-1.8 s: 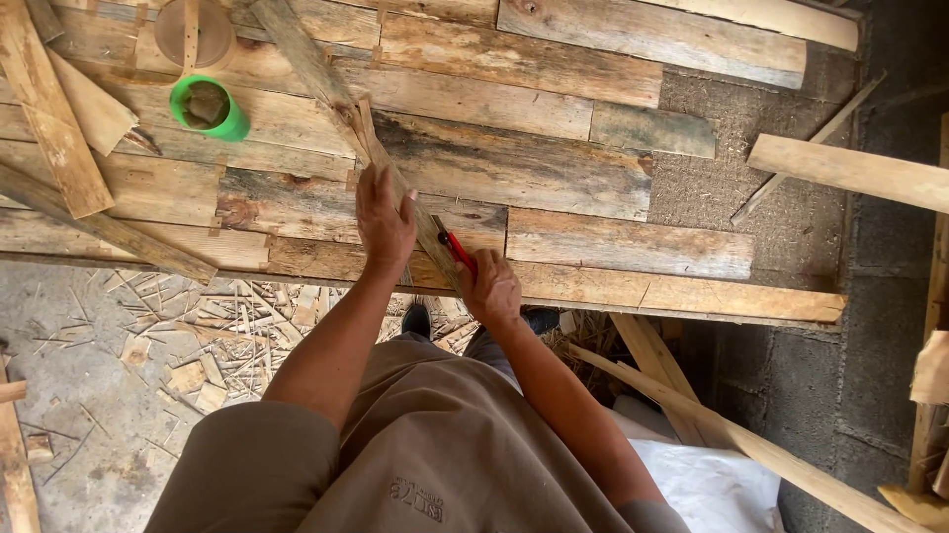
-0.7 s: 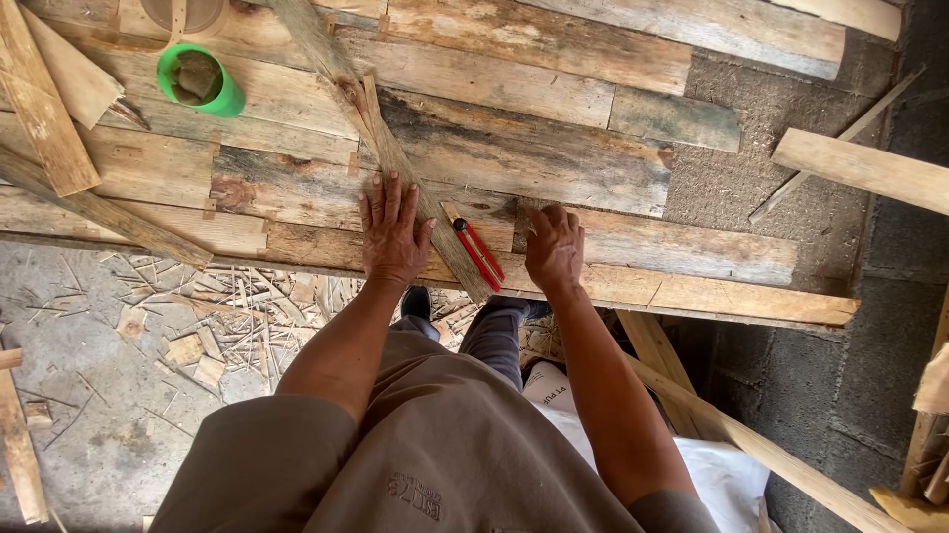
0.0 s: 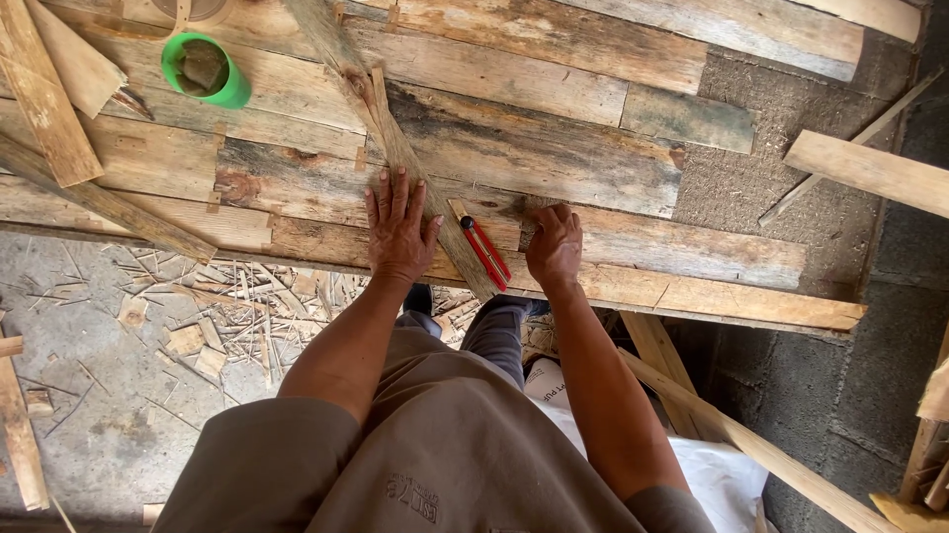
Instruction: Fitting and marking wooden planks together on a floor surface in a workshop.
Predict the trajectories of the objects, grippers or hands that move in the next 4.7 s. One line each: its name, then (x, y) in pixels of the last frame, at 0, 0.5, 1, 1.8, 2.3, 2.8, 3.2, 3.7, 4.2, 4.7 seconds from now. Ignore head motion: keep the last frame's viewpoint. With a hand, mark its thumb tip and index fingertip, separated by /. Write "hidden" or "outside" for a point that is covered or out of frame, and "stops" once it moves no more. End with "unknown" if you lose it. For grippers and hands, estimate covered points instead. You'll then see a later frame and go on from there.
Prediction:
left hand: (441, 215)/(419, 177) (443, 215)/(420, 176) (521, 247)/(513, 227) (560, 242)/(545, 230) (537, 224)/(525, 219) (538, 221)/(520, 218) (542, 229)/(519, 215) (545, 231)/(529, 215) (527, 252)/(537, 221) (518, 251)/(539, 223)
right hand: (541, 225)/(529, 220) (617, 239)/(625, 226) (745, 283)/(784, 278) (780, 277)/(808, 266) (766, 268)/(787, 252) stops

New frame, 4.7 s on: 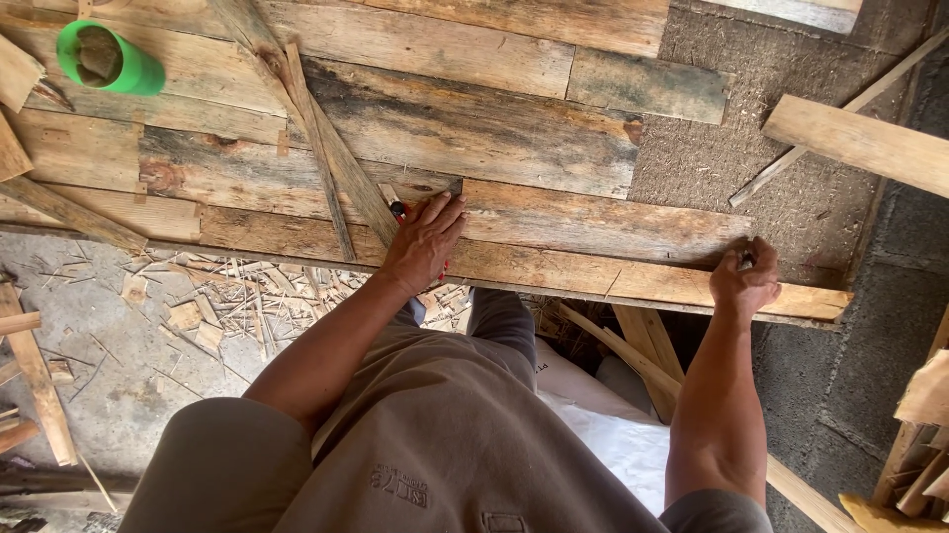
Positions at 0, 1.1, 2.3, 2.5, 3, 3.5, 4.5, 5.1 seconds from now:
red utility knife: (403, 216) (403, 216) (403, 216) (403, 216) (403, 216) (421, 244) (459, 218) (427, 186)
left hand: (441, 242)/(464, 211) (467, 246)/(461, 213) (467, 250)/(460, 212) (464, 257)/(457, 217) (338, 289)/(311, 248) (320, 331)/(295, 290) (384, 373)/(375, 368) (340, 376)/(356, 389)
right hand: (733, 254)/(751, 241) (667, 241)/(704, 221) (603, 267)/(657, 246) (579, 297)/(622, 277) (492, 356)/(514, 325) (433, 289)/(440, 255) (469, 247)/(480, 226) (418, 224)/(432, 201)

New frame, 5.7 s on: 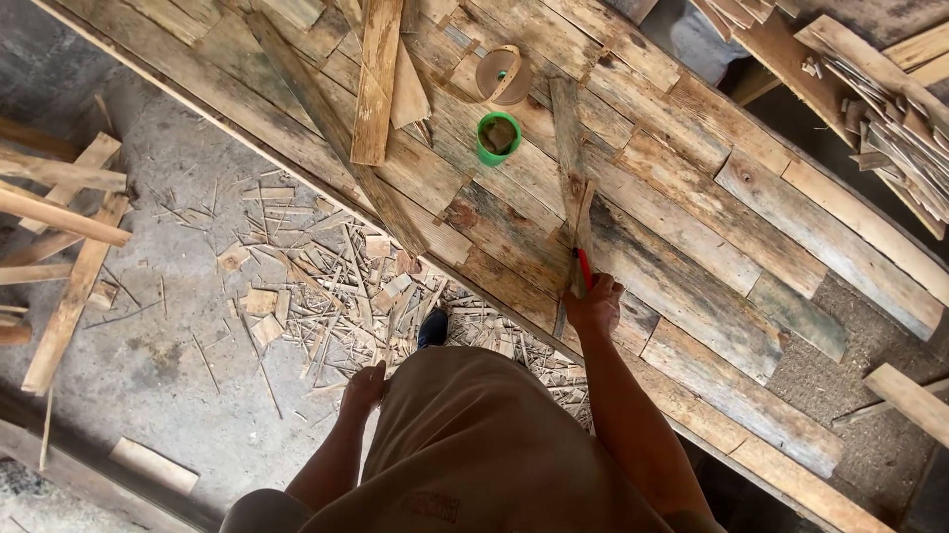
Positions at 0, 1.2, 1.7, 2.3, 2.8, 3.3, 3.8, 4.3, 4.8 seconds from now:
red utility knife: (584, 268) (586, 263) (553, 235) (514, 226) (547, 269) (565, 284) (573, 281) (580, 263) (540, 217)
long grey wood strip with thin offcut: (574, 212) (580, 200) (546, 168) (421, 110) (352, 43) (346, 67) (346, 67) (317, 48) (293, 14)
long dark wood strip: (334, 133) (334, 133) (334, 133) (334, 133) (334, 133) (334, 133) (300, 64) (266, 37) outside
long golden wood plank: (377, 71) (377, 71) (377, 71) (377, 71) (377, 71) (377, 71) (377, 71) (360, 46) (355, 0)
left hand: (385, 362)/(385, 381) (429, 281)/(432, 279) (489, 259)/(495, 253) (424, 196)/(424, 185) (349, 77)/(336, 66) (431, 257)/(438, 224) (382, 212)/(390, 207) (346, 183)/(355, 179) (316, 140)/(326, 124)
right hand: (560, 292)/(598, 279) (571, 286)/(593, 283) (535, 256)/(549, 254) (503, 248)/(505, 239) (535, 298)/(537, 291) (550, 309)/(553, 300) (561, 303)/(561, 295) (567, 291)/(567, 283) (529, 249)/(532, 241)

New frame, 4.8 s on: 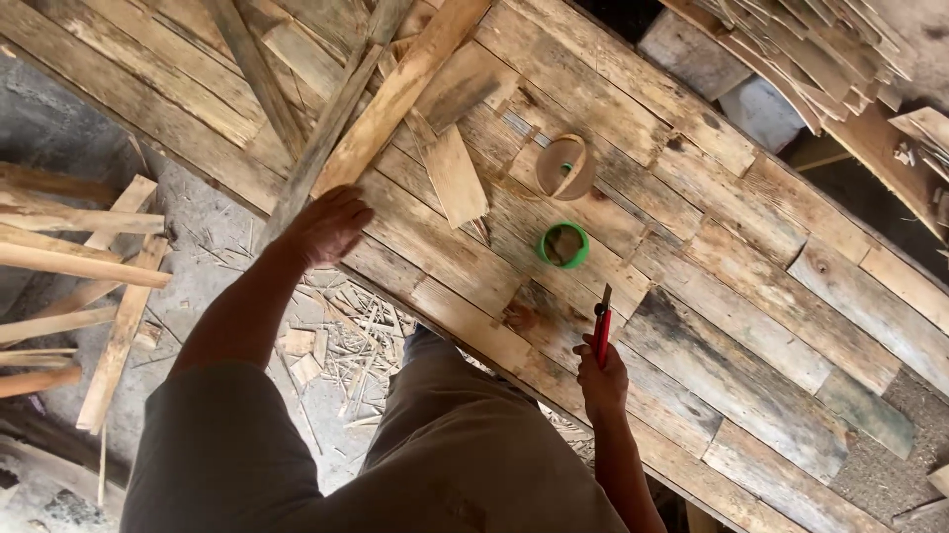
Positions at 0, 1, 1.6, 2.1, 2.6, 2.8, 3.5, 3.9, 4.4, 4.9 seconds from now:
red utility knife: (602, 330) (583, 314) (610, 249) (614, 210) (619, 211) (619, 210) (607, 165) (534, 37) outside (532, 2)
long grey wood strip with thin offcut: (338, 111) (328, 25) (312, 48) stops
green plastic cup: (562, 246) (562, 246) (562, 246) (565, 227) (567, 230) (568, 228) (559, 192) (497, 80) (485, 35) (483, 36)
brown tape roll: (565, 169) (565, 169) (565, 169) (565, 169) (573, 156) (570, 153) (414, 118) stops
long dark wood strip: (259, 74) (267, 54) stops
long golden wood plank: (403, 86) (366, 7) (352, 31) stops
pale jagged wood offcut: (454, 175) (384, 140) (350, 92) (352, 124) stops
short brown wood piece: (463, 83) (412, 35) (400, 51) stops
small pointed wood sliver: (480, 228) (480, 228) (400, 167) (377, 198) stops
left hand: (357, 230)/(368, 214) (408, 140)/(400, 115) (409, 152)/(393, 136) (529, 189)/(532, 167) (559, 183)/(585, 155) (560, 178)/(585, 151) (421, 154)/(426, 109) (367, 216)/(305, 217) (346, 217)/(334, 253) (343, 215)/(331, 254)
right hand: (583, 349)/(584, 336) (558, 329)/(564, 320) (588, 271)/(602, 248) (536, 239)/(598, 210) (538, 238)/(594, 215) (539, 236)/(595, 214) (536, 200)/(579, 176) (479, 95)/(513, 56) (467, 55)/(504, 14) (465, 56)/(522, 11)

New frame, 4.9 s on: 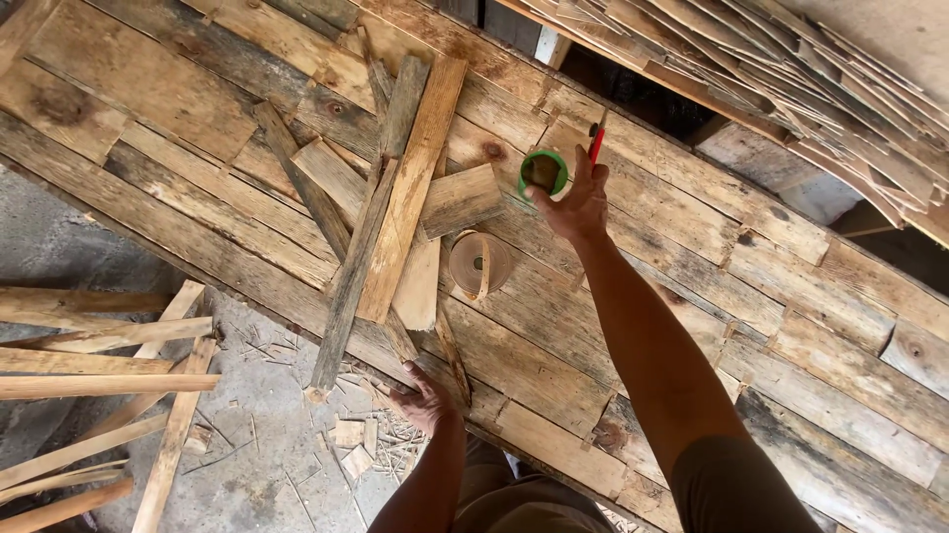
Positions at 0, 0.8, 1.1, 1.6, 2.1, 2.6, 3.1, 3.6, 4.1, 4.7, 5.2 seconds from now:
red utility knife: (596, 142) (670, 292) (630, 287) (601, 265) (602, 261) (592, 269) (597, 264) (611, 255) (591, 262) (596, 259) (597, 254)
left hand: (407, 362)/(390, 391) (438, 382)/(388, 407) (497, 401)/(408, 410) (494, 385)/(406, 400) (494, 388)/(400, 399) (490, 387)/(398, 396) (487, 388)/(398, 397) (485, 380)/(405, 382) (485, 383)/(395, 394) stops
right hand: (527, 197)/(583, 148) (656, 294)/(662, 286) (629, 283)/(631, 281) (597, 263)/(604, 264) (593, 262)/(599, 263) (593, 265)/(603, 269) (592, 263)/(601, 266) (599, 256)/(609, 259) (593, 259)/(602, 262) (589, 264)/(598, 265) (593, 254)/(601, 258)

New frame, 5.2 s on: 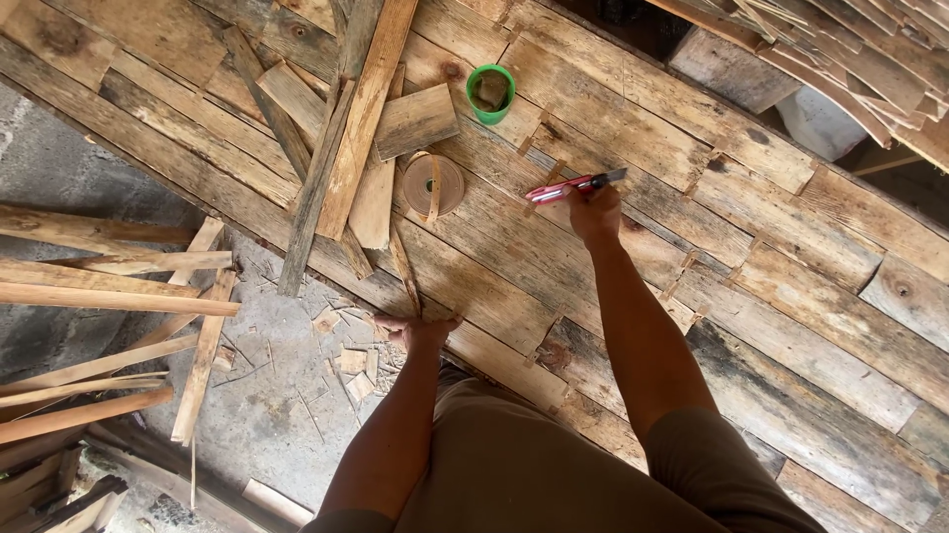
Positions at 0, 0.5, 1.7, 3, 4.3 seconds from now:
red utility knife: (572, 187) (585, 190) (604, 151) (598, 154) (594, 158)
right hand: (568, 186)/(577, 191) (576, 196)/(585, 198) (590, 155)/(604, 161) stops

